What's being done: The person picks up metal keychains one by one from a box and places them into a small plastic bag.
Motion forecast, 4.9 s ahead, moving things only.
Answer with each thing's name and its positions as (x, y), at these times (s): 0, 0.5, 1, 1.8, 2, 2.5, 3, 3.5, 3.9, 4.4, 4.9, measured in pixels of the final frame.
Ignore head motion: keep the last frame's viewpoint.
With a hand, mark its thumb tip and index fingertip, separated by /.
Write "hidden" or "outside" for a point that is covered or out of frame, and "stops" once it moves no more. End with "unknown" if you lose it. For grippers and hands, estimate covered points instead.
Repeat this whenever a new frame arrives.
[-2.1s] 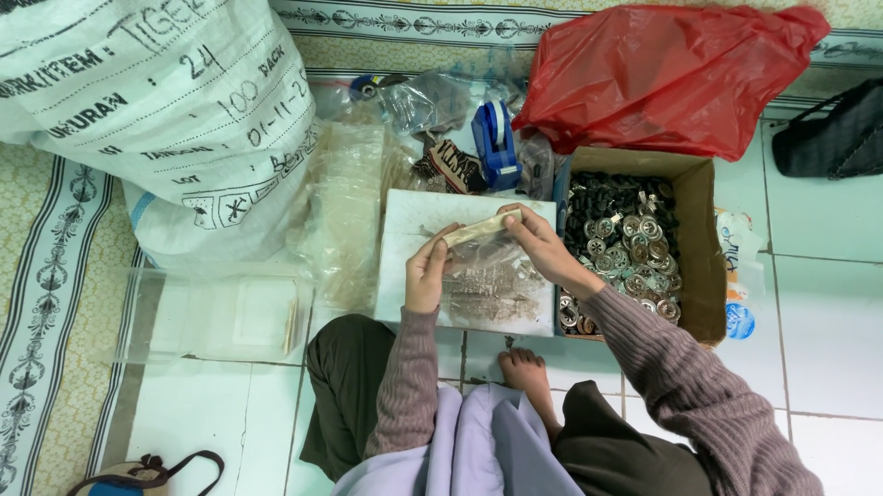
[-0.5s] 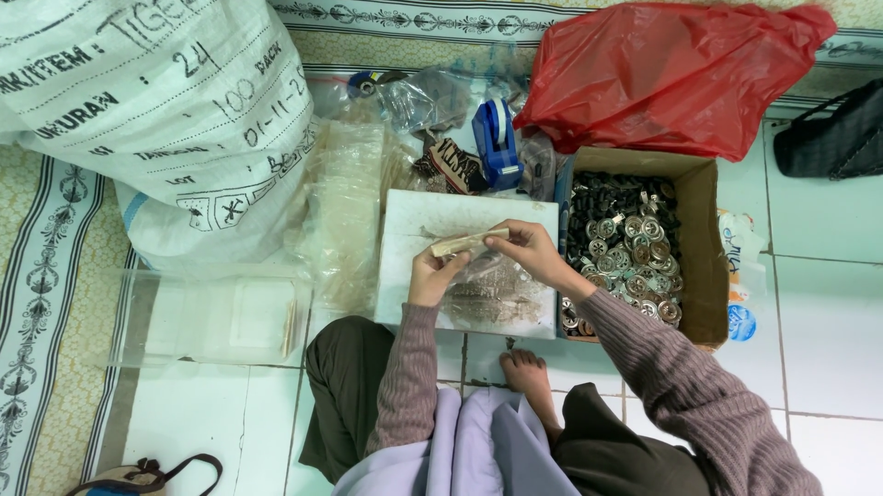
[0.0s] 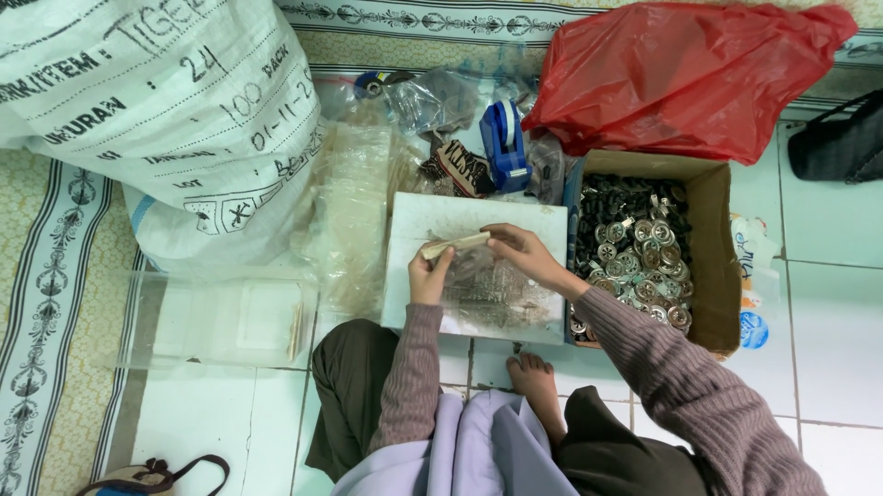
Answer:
small clear plastic bag with folded top: (461, 256) (441, 253) (440, 252) (443, 253) (442, 252) (442, 252) (441, 252) (444, 251) (435, 248) (447, 277) (447, 304)
left hand: (454, 248)/(449, 244) (432, 253)/(425, 253) (432, 254)/(424, 253) (433, 254)/(425, 253) (432, 254)/(425, 253) (433, 253)/(426, 253) (433, 254)/(426, 253) (434, 251)/(427, 250) (426, 247)/(420, 254) (440, 263)/(440, 270) (442, 288)/(442, 306)
right hand: (487, 242)/(479, 229) (518, 166)/(525, 160) (511, 162)/(515, 162) (519, 170)/(524, 174) (517, 172)/(525, 175) (518, 181)/(523, 185) (518, 187)/(522, 192) (526, 170)/(529, 167) (481, 218)/(480, 210) (457, 276)/(452, 267) (452, 293)/(449, 284)

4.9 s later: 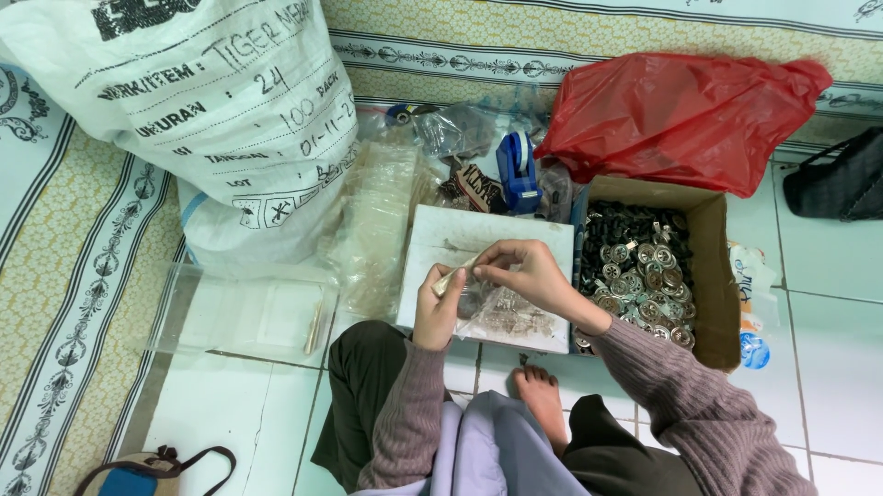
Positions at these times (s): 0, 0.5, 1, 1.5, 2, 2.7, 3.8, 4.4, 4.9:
small clear plastic bag with folded top: (466, 285) (473, 281) (475, 281) (476, 274) (472, 274) (440, 288) (284, 329) (301, 333) (310, 331)
left hand: (463, 270)/(461, 289) (463, 274)/(461, 294) (466, 264)/(464, 285) (443, 269)/(448, 258) (435, 271)/(441, 245) (447, 287)/(439, 287) (273, 335)/(272, 322) (314, 336)/(291, 328) (325, 336)/(306, 334)
right hand: (472, 275)/(470, 268) (477, 273)/(501, 258) (477, 269)/(470, 259) (483, 261)/(477, 258) (492, 252)/(475, 253) (449, 278)/(437, 272) (285, 310)/(277, 310) (309, 318)/(304, 322) (319, 322)/(303, 323)

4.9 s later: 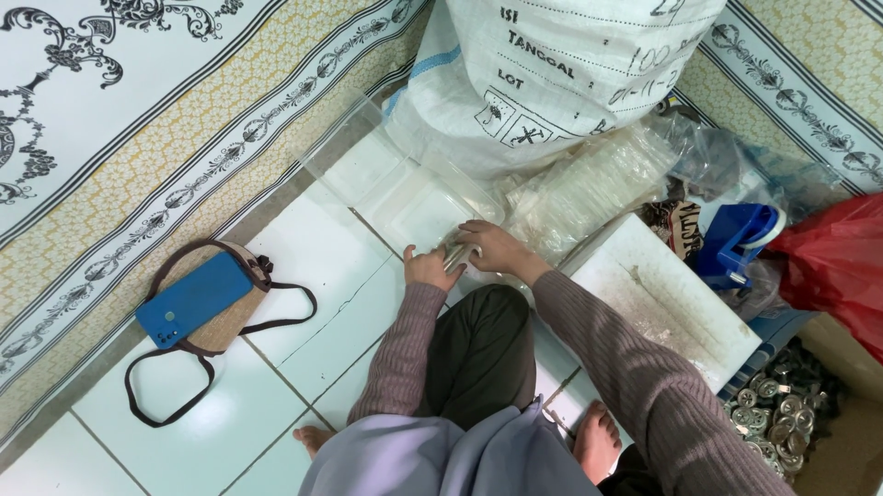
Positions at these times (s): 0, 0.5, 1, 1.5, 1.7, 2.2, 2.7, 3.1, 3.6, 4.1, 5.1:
brown patterned batik cloth: (672, 226) (672, 226) (672, 226) (670, 222) (667, 220) (666, 224) (652, 235) (619, 304) (629, 299) (660, 300) (689, 268)
left hand: (464, 266)/(443, 249) (461, 267)/(441, 242) (538, 254)/(526, 223) (669, 259)/(670, 236) (670, 276)/(671, 255) (669, 289)/(675, 268) (655, 273)/(655, 251) (641, 297)/(633, 301) (630, 288)/(610, 298) (687, 291)/(674, 285) (791, 302)/(788, 272)
right hand: (472, 252)/(454, 241) (475, 252)/(453, 233) (548, 241)/(543, 223) (703, 245)/(706, 237) (689, 249)/(686, 246) (683, 248)/(674, 258) (678, 267)/(667, 264) (689, 317)/(682, 305) (737, 302)/(715, 322) (729, 335)/(755, 288) (803, 290)/(774, 270)

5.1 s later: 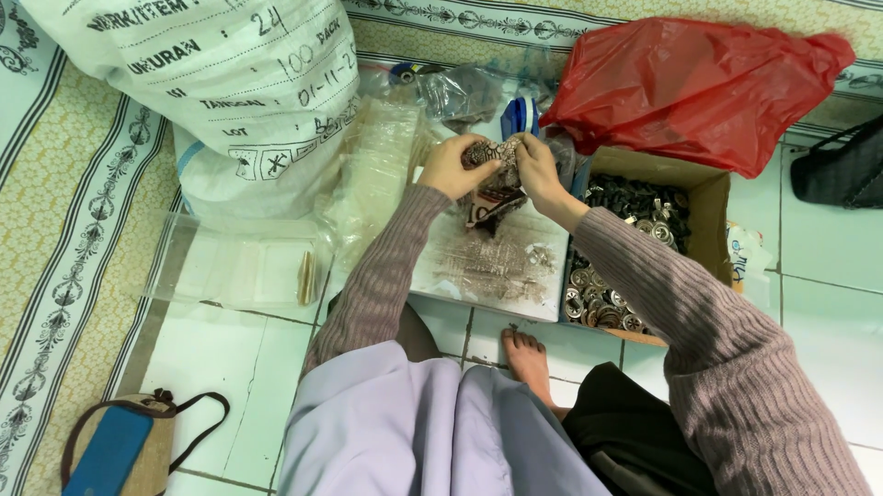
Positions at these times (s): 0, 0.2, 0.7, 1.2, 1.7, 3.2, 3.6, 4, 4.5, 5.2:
brown patterned batik cloth: (491, 179) (493, 188) (481, 197) (476, 197) (467, 204) (473, 232) (477, 227) (477, 228) (469, 235) (484, 241)
left hand: (495, 160)/(488, 141) (496, 167)/(489, 163) (462, 186)/(460, 173) (467, 178)/(463, 184) (438, 213)/(441, 204) (448, 247)/(445, 253) (452, 244)/(454, 240) (459, 247)/(451, 249) (453, 252)/(450, 255) (471, 266)/(469, 260)
right hand: (527, 144)/(505, 143) (509, 145)/(498, 165) (492, 177)/(487, 173) (478, 195)/(483, 191) (480, 197)/(475, 198) (465, 243)/(463, 250) (466, 249)/(479, 259) (466, 246)/(472, 252) (475, 239)/(468, 237) (497, 267)/(496, 268)

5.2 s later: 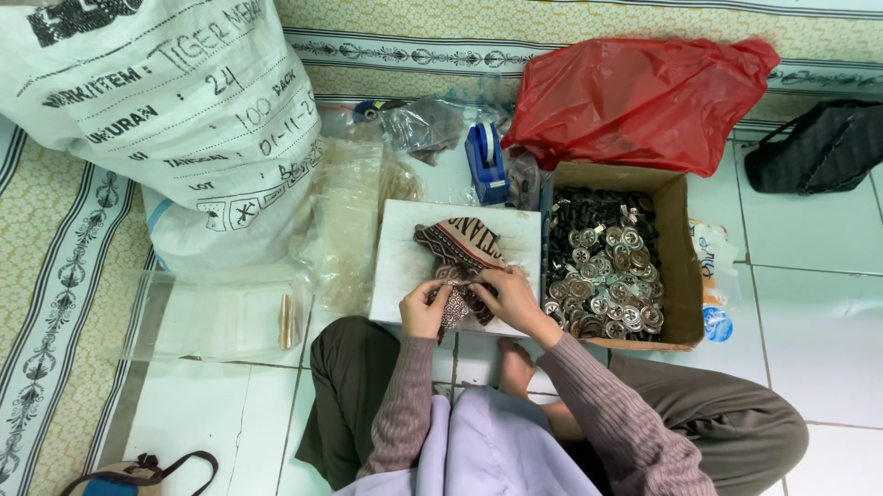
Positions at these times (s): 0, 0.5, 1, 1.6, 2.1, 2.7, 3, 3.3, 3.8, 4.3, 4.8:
brown patterned batik cloth: (459, 262) (461, 256) (471, 275) (471, 276) (475, 257) (473, 245) (468, 249) (467, 248) (463, 250) (451, 130) (445, 173)
left hand: (449, 287)/(447, 283) (444, 277)/(447, 269) (445, 285)/(446, 287) (443, 282)/(444, 281) (471, 261)/(477, 230) (462, 223)/(458, 228) (468, 218)/(457, 221) (474, 225)/(449, 230) (453, 213)/(451, 215) (426, 167)/(419, 167) (543, 249)/(543, 241)
right hand: (475, 287)/(474, 287) (484, 267)/(477, 277) (497, 257)/(492, 275) (504, 274)/(492, 278) (489, 252)/(478, 246) (480, 220)/(478, 213) (480, 218)/(471, 209) (478, 239)/(472, 231) (499, 233)/(498, 226) (443, 150)/(438, 140) (551, 232)/(554, 211)

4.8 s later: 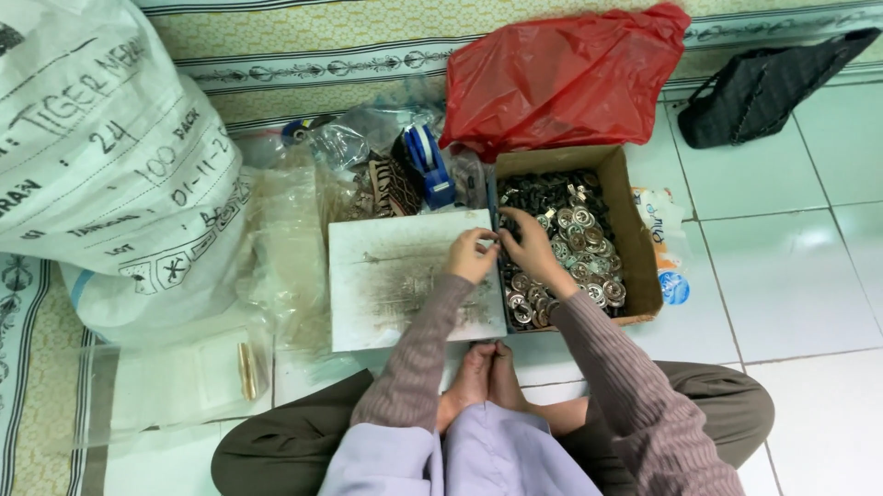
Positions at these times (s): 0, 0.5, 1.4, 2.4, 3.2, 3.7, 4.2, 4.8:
round metal keychains: hidden hidden hidden hidden hidden (567, 266) (566, 266) (504, 259)
left hand: (496, 246)/(495, 237) (570, 279)/(555, 254) (557, 266)/(548, 259) (563, 259)/(554, 260) (566, 263)/(559, 256) (565, 268)/(553, 265) (567, 265)/(561, 263) (504, 266)/(503, 255)
right hand: (500, 229)/(499, 207) (562, 286)/(588, 252) (580, 261)/(591, 244) (587, 262)/(583, 259) (590, 259)/(590, 257) (582, 261)/(583, 257) (577, 260)/(577, 252) (518, 258)/(516, 255)

